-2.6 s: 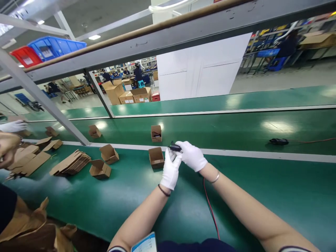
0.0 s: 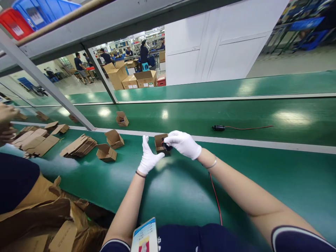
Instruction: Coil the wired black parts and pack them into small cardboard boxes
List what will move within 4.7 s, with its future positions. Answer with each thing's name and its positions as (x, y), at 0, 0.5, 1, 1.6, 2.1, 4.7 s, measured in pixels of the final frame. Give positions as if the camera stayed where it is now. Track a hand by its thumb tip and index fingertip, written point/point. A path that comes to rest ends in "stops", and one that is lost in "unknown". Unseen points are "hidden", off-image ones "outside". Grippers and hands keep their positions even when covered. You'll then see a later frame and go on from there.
small cardboard box: (161, 143) (162, 141) (168, 118) (94, 113) stops
small cardboard box: (106, 153) (106, 153) (107, 153) (155, 146) (158, 143) (158, 143)
black part with red wire: (167, 146) (158, 149) hidden hidden hidden hidden
black part with red wire: (218, 127) (218, 127) (218, 127) (184, 127) (177, 126) (171, 146)
left hand: (165, 154)/(146, 135) (164, 153)/(161, 142) (115, 153)/(105, 150) (157, 154)/(155, 149) (173, 144)/(176, 142) unknown
right hand: (168, 142)/(165, 143) (163, 151)/(162, 151) (167, 127)/(166, 128) (187, 130)/(187, 128) (182, 127)/(181, 132) (172, 149)/(171, 148)

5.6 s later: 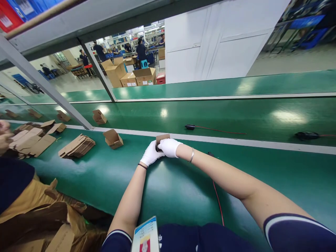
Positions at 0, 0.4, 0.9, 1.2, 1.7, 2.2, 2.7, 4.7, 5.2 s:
small cardboard box: (162, 142) (161, 133) (96, 112) stops
small cardboard box: (113, 139) (113, 139) (129, 139) (155, 142) (155, 141) (155, 141) (155, 141) (160, 141) (192, 131)
black part with red wire: (190, 127) (190, 127) (174, 126) (168, 126) (166, 138) (190, 155) (190, 154) (156, 145) hidden
left hand: (166, 153)/(160, 143) (154, 147)/(147, 136) (133, 145)/(132, 145) (157, 149)/(154, 141) (171, 135)/(163, 129) (187, 159)/(183, 144) (192, 158)/(183, 151) (164, 153)/(161, 141) (148, 152)/(145, 142)
right hand: (163, 152)/(161, 150) (161, 140)/(161, 140) (163, 117)/(161, 115) (170, 129)/(169, 125) (176, 150)/(172, 145) (182, 146)/(179, 145) (181, 149)/(179, 149) (164, 152)/(161, 152) (187, 142)/(187, 143)

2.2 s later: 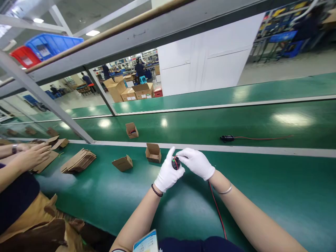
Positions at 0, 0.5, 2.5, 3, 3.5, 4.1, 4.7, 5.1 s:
small cardboard box: (153, 153) (153, 153) (157, 152) (183, 142) (128, 130) stops
small cardboard box: (123, 164) (123, 164) (123, 164) (123, 164) (133, 157) (136, 156) stops
black part with red wire: (176, 163) (173, 162) (149, 155) hidden hidden hidden hidden hidden
black part with red wire: (227, 139) (227, 139) (227, 139) (227, 139) (227, 139) (150, 141) (148, 152) (164, 161)
left hand: (185, 168)/(180, 154) (187, 168)/(181, 160) (163, 163)/(160, 151) (147, 162)/(145, 153) (130, 152)/(131, 149) (152, 145)/(159, 143) (155, 149)/(154, 145) (176, 167)/(170, 156)
right hand: (180, 155)/(176, 155) (177, 159)/(177, 159) (163, 162)/(161, 162) (186, 152)/(186, 152) (182, 132)/(183, 133) (159, 141)/(158, 142) (171, 159)/(172, 158) (171, 153)/(172, 154)

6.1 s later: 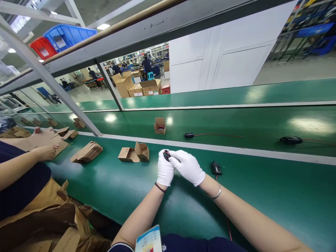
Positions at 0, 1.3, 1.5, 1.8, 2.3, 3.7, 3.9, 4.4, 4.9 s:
small cardboard box: (142, 151) (170, 158) (169, 157) (175, 153) (192, 128) (113, 122) stops
small cardboard box: (127, 155) (127, 155) (127, 155) (127, 155) (135, 151) (164, 153) stops
black part with red wire: (167, 155) (166, 164) (165, 163) hidden hidden hidden hidden hidden hidden
black part with red wire: (291, 141) (291, 141) (291, 141) (291, 141) hidden (169, 154) (168, 152) (177, 158) (172, 154)
left hand: (172, 155)/(168, 150) (175, 170)/(170, 157) (176, 170)/(170, 157) (165, 166)/(163, 151) (131, 146)/(133, 147) (179, 153)/(172, 148) (178, 152)/(173, 148) (182, 156)/(171, 143) (167, 164)/(152, 139)
right hand: (170, 157)/(167, 153) (173, 162)/(173, 164) (173, 166)/(172, 167) (177, 162)/(177, 161) (202, 125)/(198, 123) (184, 161)/(181, 159) (184, 168)/(182, 168) (180, 158)/(176, 154) (173, 150)/(170, 149)

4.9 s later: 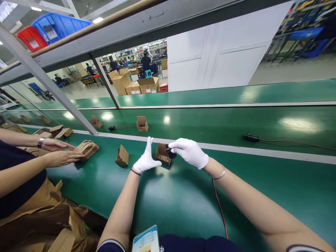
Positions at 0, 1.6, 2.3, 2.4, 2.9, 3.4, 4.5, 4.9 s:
small cardboard box: (122, 156) (122, 156) (122, 156) (122, 156) (122, 156) (122, 156) (152, 155) (163, 154)
black part with red wire: (251, 138) hidden (186, 139) (174, 146) (169, 146) (167, 151) (196, 154) (215, 156)
left hand: (165, 163)/(151, 138) (129, 159)/(129, 161) (173, 152)/(160, 143) (177, 145)/(169, 138) (179, 146)/(172, 140) (176, 153)/(168, 144) unknown
right hand: (172, 149)/(169, 148) (190, 122)/(190, 123) (183, 142)/(186, 136) (179, 150)/(179, 143) (184, 158)/(182, 161) (179, 156)/(177, 155) unknown

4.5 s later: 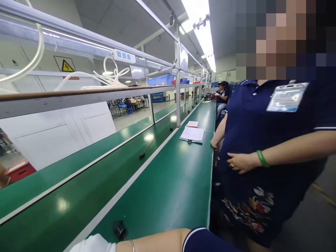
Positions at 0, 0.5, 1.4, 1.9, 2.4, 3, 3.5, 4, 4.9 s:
small cardboard box: outside outside outside outside (48, 219) stops
black part with red wire: (142, 155) (142, 155) (142, 155) (142, 155) (110, 180) outside outside outside outside

